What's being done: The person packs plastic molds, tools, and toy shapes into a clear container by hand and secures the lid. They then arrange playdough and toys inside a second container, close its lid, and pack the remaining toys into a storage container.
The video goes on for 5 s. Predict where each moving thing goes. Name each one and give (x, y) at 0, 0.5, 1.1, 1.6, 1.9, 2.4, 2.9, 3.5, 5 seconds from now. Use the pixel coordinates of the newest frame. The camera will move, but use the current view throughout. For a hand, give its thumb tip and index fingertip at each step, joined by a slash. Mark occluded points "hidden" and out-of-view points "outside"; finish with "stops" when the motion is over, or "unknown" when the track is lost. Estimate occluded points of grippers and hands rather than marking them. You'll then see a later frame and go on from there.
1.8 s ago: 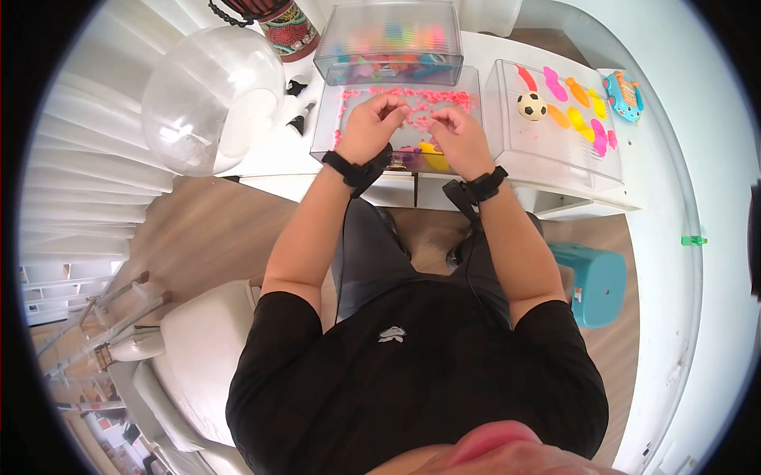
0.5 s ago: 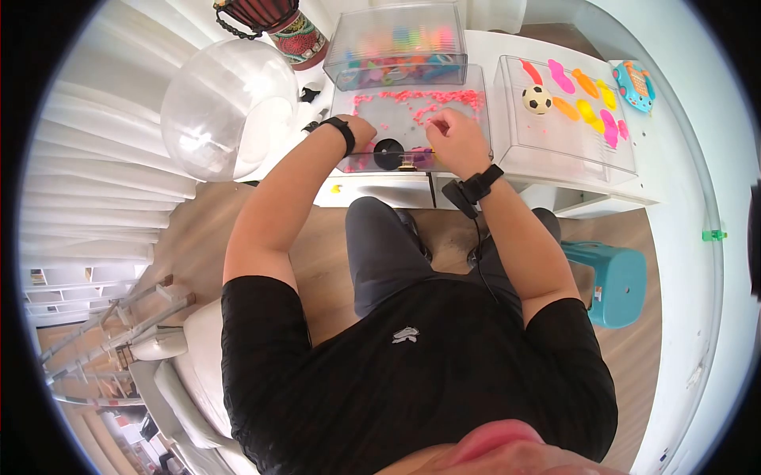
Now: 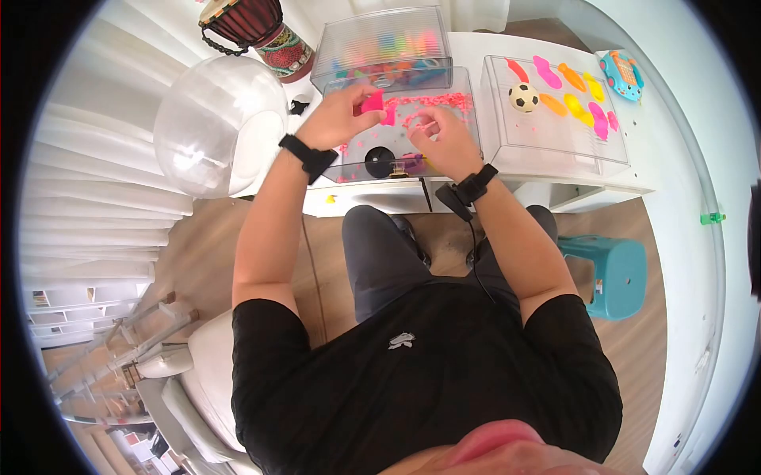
pink plastic mold: (377, 108) (416, 121) (426, 123) (528, 127) (531, 132) (527, 124) stops
left hand: (378, 120)/(376, 99) (410, 121)/(413, 109) (399, 118)/(399, 116) (407, 124)/(404, 122) (409, 126)/(404, 123) (410, 127)/(405, 124) (406, 123)/(403, 123) (397, 119)/(401, 119) (387, 162)/(374, 141)
right hand: (410, 132)/(419, 116) (414, 131)/(418, 111) (418, 139)/(427, 108) (516, 140)/(531, 106) (526, 145)/(539, 116) (524, 140)/(539, 113) (520, 136)/(524, 124) (420, 119)/(420, 119) (424, 125)/(425, 124)

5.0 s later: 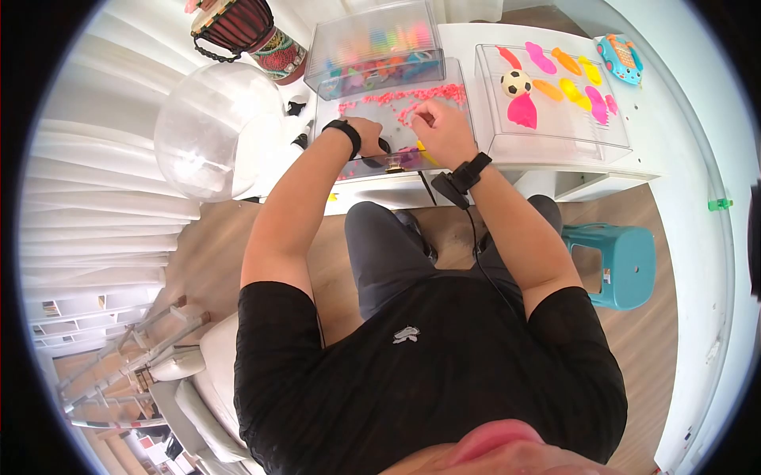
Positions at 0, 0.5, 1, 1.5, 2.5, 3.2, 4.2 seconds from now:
black round plastic toy: (379, 147) (378, 117) (403, 116) (419, 109) (557, 117) stops
left hand: (384, 158)/(370, 137) (385, 125)/(371, 112) (401, 112)/(403, 108) (388, 110)/(388, 111) (403, 127)/(397, 122) (403, 127)/(399, 126) (399, 143)/(401, 131)
right hand: (415, 119)/(416, 117) (407, 124)/(411, 109) (401, 140)/(398, 91) (404, 135)/(420, 90) (540, 123)/(569, 102) (472, 135)/(471, 124) (405, 154)/(414, 138)

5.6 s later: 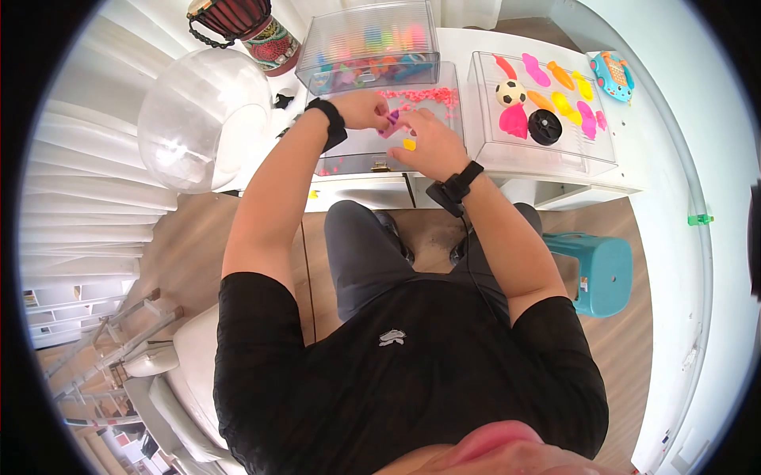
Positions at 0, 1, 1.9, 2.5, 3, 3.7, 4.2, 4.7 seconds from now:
purple toy basket: (391, 122) (429, 112) (583, 141) (578, 136) stops
yellow oblong plastic toy: (410, 146) (410, 146) (410, 146) (410, 146) (410, 146) (410, 146) (412, 154) (410, 120)
left hand: (381, 131)/(381, 123) (393, 126)/(388, 120) (400, 135)/(395, 131) (398, 135)/(393, 131) (398, 136)/(394, 133) (396, 136)/(402, 118) (400, 161)/(421, 145) (392, 129)/(397, 116)
right hand: (394, 151)/(402, 122) (408, 126)/(431, 95) (570, 142)/(591, 133) (574, 151)/(601, 133) (453, 146)/(452, 134) (415, 124)/(416, 118) (415, 126)/(421, 119) (409, 132)/(417, 112)

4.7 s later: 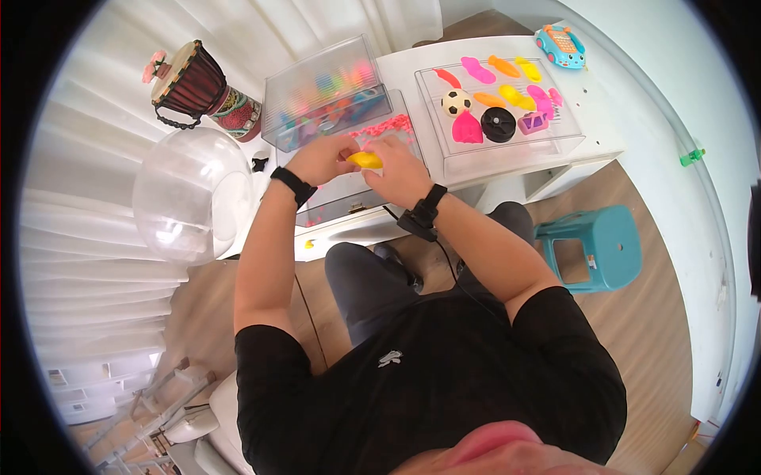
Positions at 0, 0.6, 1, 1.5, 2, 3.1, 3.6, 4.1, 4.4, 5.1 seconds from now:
yellow oblong plastic toy: (365, 159) (377, 146) (492, 125) (569, 116) (562, 120) stops
orange plastic maple leaf: (393, 177) (393, 177) (393, 177) (393, 177) (393, 177) (393, 177) (385, 165) (378, 155) (374, 149) (370, 151)
left hand: (355, 170)/(356, 157) (371, 166)/(365, 161) (375, 171)/(368, 165) (374, 171)/(367, 165) (374, 169)/(367, 164) (372, 179)/(369, 167) (396, 171)/(402, 162) (389, 171)/(393, 163) (368, 164)/(365, 155) (363, 180)/(350, 180)
right hand: (368, 170)/(371, 149) (376, 157)/(378, 136) (480, 135)/(490, 113) (563, 120)/(576, 112) (561, 130)/(570, 114) (373, 158)/(374, 155) (375, 152)/(381, 143) (378, 145)/(384, 138) (381, 146)/(387, 136) (376, 156)/(377, 140)

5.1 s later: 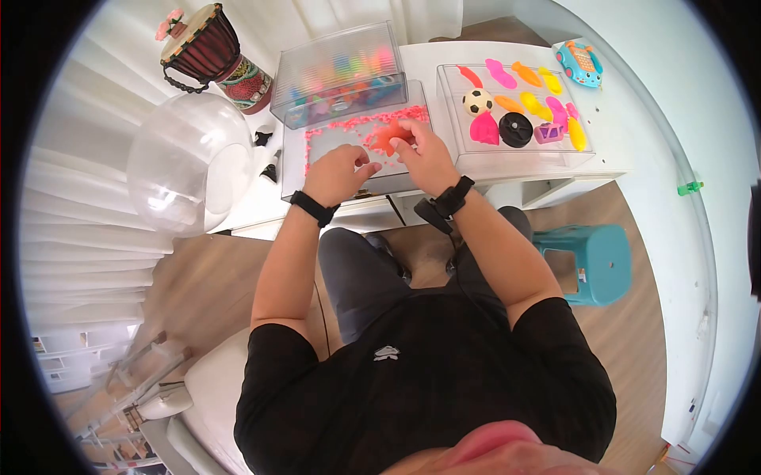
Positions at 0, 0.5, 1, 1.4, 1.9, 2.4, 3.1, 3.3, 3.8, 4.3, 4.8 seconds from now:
pink plastic mold: (484, 129) (484, 129) (484, 129) (484, 129) (484, 129) (484, 129) (484, 129) (484, 129) (484, 129) (484, 129) (485, 146)
orange plastic maple leaf: (389, 137) (413, 89) (458, 80) stops
left hand: (375, 166)/(361, 164) (379, 164)/(368, 166) (374, 163)/(365, 162) (374, 162)/(365, 162) (373, 163)/(363, 163) (328, 149)/(332, 145) (287, 197)/(289, 192) (307, 165)/(305, 161) (331, 157)/(323, 155) stops
right hand: (393, 143)/(395, 127) (425, 100)/(426, 77) (461, 79)/(465, 72) (468, 79)/(474, 71) (460, 56)/(461, 60) (384, 172)/(384, 162) (384, 176)/(388, 170) (385, 174)/(389, 168) (403, 161)/(399, 150) (491, 102)/(495, 91) (473, 143)/(481, 122)

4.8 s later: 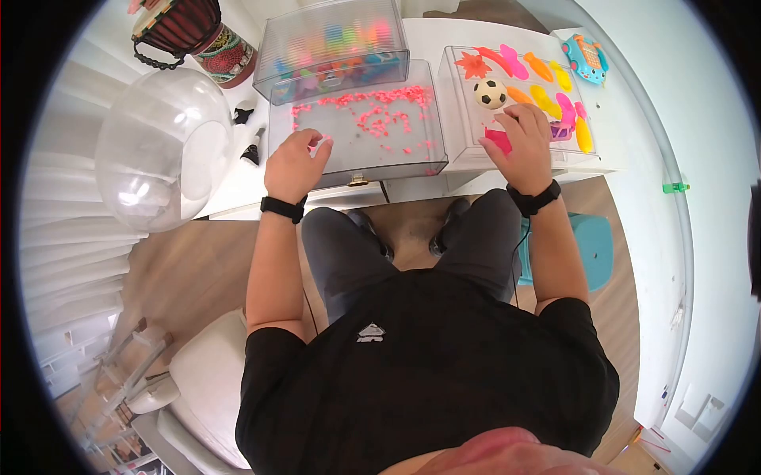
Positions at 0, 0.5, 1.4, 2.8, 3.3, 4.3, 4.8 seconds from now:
pink plastic mold: (497, 141) (497, 138) (360, 135) (308, 188) hidden hidden hidden
small toy soccer ball: (489, 94) (489, 94) (489, 94) (489, 94) (489, 94) (467, 92) (354, 137)
left hand: (328, 143)/(318, 140) (328, 143)/(319, 142) (335, 154)/(321, 131) (325, 159)/(319, 153) (345, 147)/(336, 143) (348, 151)/(333, 130) (351, 163)/(338, 120)
right hand: (488, 138)/(499, 118) (482, 146)/(493, 136) (350, 144)/(360, 131) (356, 150)/(362, 139) (364, 149)/(367, 140) (459, 105)/(472, 76) (349, 154)/(358, 125)

